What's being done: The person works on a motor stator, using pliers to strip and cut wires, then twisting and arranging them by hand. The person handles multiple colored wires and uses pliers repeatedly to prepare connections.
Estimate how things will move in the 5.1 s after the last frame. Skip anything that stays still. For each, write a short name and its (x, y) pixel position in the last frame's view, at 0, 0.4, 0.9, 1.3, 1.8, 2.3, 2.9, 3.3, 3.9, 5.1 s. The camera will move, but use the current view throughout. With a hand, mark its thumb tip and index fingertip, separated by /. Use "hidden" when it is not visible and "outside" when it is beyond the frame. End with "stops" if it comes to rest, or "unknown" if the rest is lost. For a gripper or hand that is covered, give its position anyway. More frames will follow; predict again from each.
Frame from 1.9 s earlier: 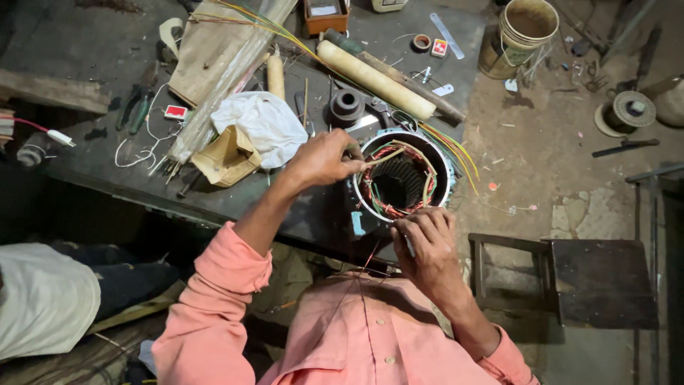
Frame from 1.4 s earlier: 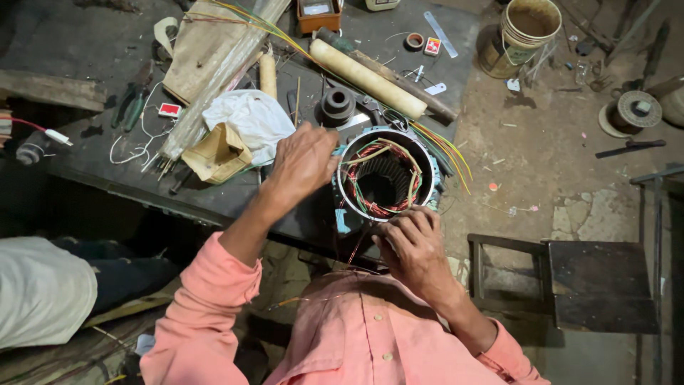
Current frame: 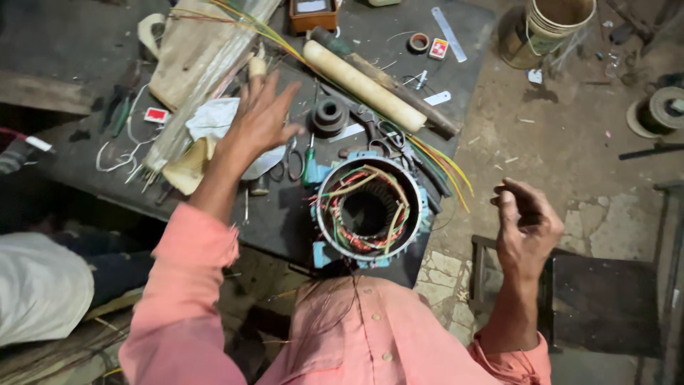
dark-handled scraping knife: hidden hidden hidden hidden hidden (419, 171) (421, 174) (428, 192) (528, 187) (420, 292)
left hand: (305, 125)/(301, 76) (319, 277)/(325, 246) (367, 311)/(363, 287) (364, 302)/(358, 292) (361, 295)/(355, 279) (367, 290)/(361, 267) (363, 291)/(359, 265) (364, 288)/(361, 264) (332, 271)/(346, 254) (366, 274)/(376, 274)
right hand: (508, 193)/(509, 181) (477, 171)/(476, 163) (451, 170)/(448, 167) (410, 201)/(420, 181) (415, 170)/(418, 161) (425, 185)/(417, 166) (419, 181)/(418, 170) (427, 191)/(436, 190) (549, 200)/(554, 195) (410, 291)/(412, 294)

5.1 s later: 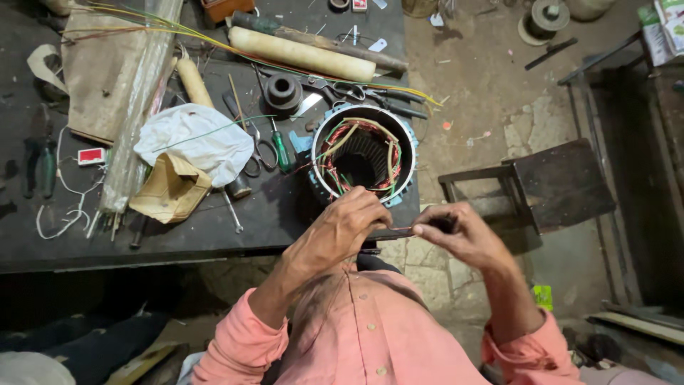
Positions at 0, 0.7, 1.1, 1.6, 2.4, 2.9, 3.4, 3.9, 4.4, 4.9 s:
dark-handled scraping knife: (425, 228) (424, 252) (432, 262) (480, 278) (508, 265) (495, 277) (462, 277) (478, 289) (431, 220) (428, 240)
left hand: (377, 227)/(386, 223) (379, 219)/(380, 215) (380, 217)/(392, 210) (363, 237)/(372, 229) (422, 197)/(436, 192) (437, 217)/(443, 207) (443, 215)/(445, 206) (426, 218)/(429, 214) (428, 286)/(433, 279) (406, 259)/(414, 254)
right hand: (417, 230)/(419, 233) (409, 246)/(410, 243) (424, 258)/(418, 250) (459, 268)/(457, 261) (495, 261)/(489, 259) (476, 280)/(471, 270) (462, 283)/(461, 274) (465, 294)/(471, 293) (411, 213)/(405, 222) (410, 208)/(404, 221)

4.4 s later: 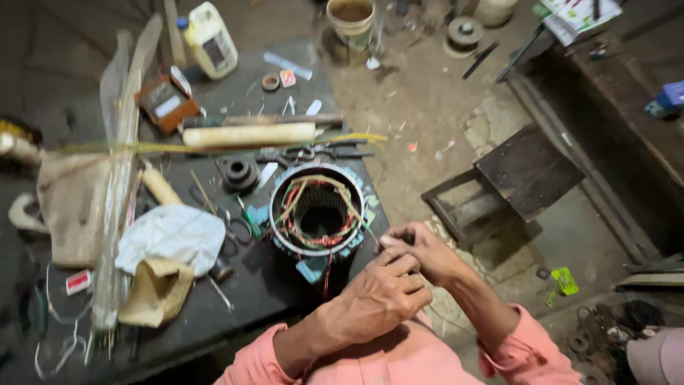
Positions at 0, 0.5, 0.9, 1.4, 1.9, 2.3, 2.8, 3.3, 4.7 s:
dark-handled scraping knife: (406, 242) (408, 262) (415, 270) (411, 243) (388, 229) (400, 252) (395, 248) (399, 245) (411, 228)
left hand: (417, 307)/(419, 299) (387, 287)/(392, 280) (388, 254)/(388, 244) (378, 273)/(378, 261) (388, 272)/(387, 256) (384, 278)/(383, 267) (382, 276)/(390, 274) (369, 280)/(376, 273) (378, 279)/(369, 264)
right hand: (386, 242)/(384, 252) (382, 237)/(381, 252) (405, 274)/(400, 282) (397, 247)/(392, 247) (358, 211)/(362, 222) (373, 242)/(370, 249) (374, 244)/(382, 255) (376, 246)/(383, 254) (425, 220)/(419, 216)

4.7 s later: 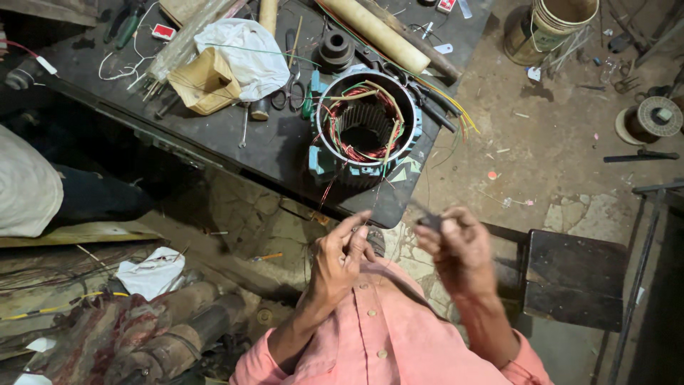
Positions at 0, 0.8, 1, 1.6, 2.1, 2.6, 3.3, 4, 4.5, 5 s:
dark-handled scraping knife: (430, 219) (407, 206) (391, 224) (391, 212) (386, 216) (380, 231) (374, 237) (370, 239) (367, 238) (372, 234)
left hand: (366, 229)/(370, 213) (357, 241)/(364, 226) (355, 236)/(361, 226) (351, 241)/(364, 236) (351, 242)/(365, 238) (352, 242)/(364, 234) (362, 258)/(367, 229) (357, 253)/(361, 238) (353, 249)/(363, 245) (350, 242)/(361, 239)
right hand: (447, 224)/(446, 217) (409, 232)/(387, 195) (398, 243)/(376, 206) (374, 260)/(385, 204) (374, 259)/(384, 209) (377, 259)/(378, 211) (417, 252)/(384, 213) (390, 250)/(375, 216) (381, 248)/(367, 212) (380, 245)/(372, 217)

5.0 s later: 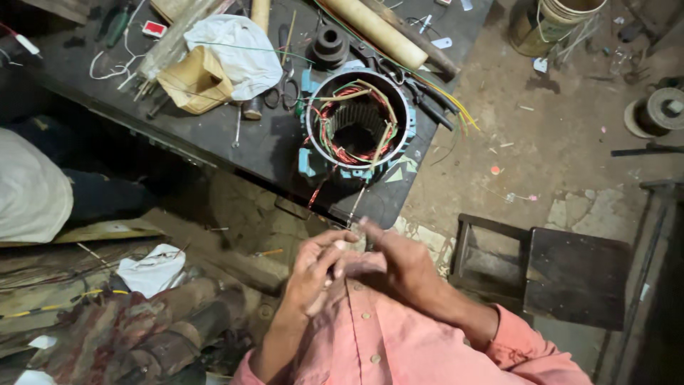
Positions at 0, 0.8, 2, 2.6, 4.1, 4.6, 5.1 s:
dark-handled scraping knife: (367, 235) (372, 236) (345, 222) (354, 228) (404, 195) (390, 195) (390, 206)
left hand: (345, 243)/(357, 239) (335, 238)/(347, 238) (325, 239)/(338, 235) (339, 245)/(343, 238) (366, 262)/(367, 235) (353, 265)/(357, 234) (354, 264)/(361, 233)
right hand: (376, 246)/(367, 218) (383, 226)/(381, 205) (350, 256)/(350, 203) (362, 252)/(347, 210) (424, 217)/(396, 191) (406, 237)/(380, 205) (393, 238)/(377, 205)

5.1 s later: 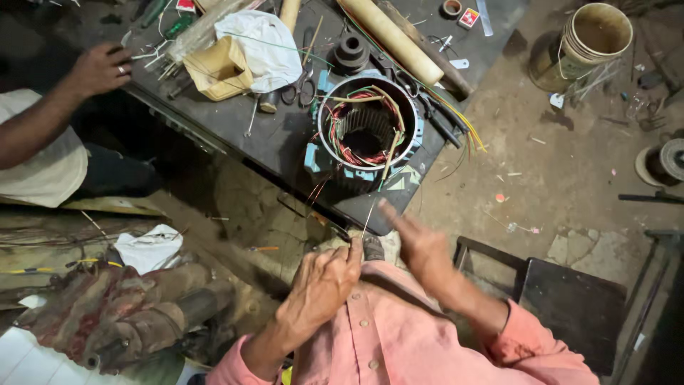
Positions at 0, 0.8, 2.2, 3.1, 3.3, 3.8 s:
dark-handled scraping knife: (390, 214) (376, 224) (401, 209) (359, 240) (371, 240) (370, 235)
left hand: (347, 266)/(358, 235) (352, 266)/(357, 239) (351, 272)/(359, 242) (345, 255)/(351, 239) (346, 248)/(359, 245) (339, 253)/(353, 249)
right hand: (389, 246)/(378, 211) (376, 265)/(378, 213) (411, 252)/(384, 214) (365, 263)/(368, 219) (368, 261)/(372, 217) (363, 264)/(371, 213)

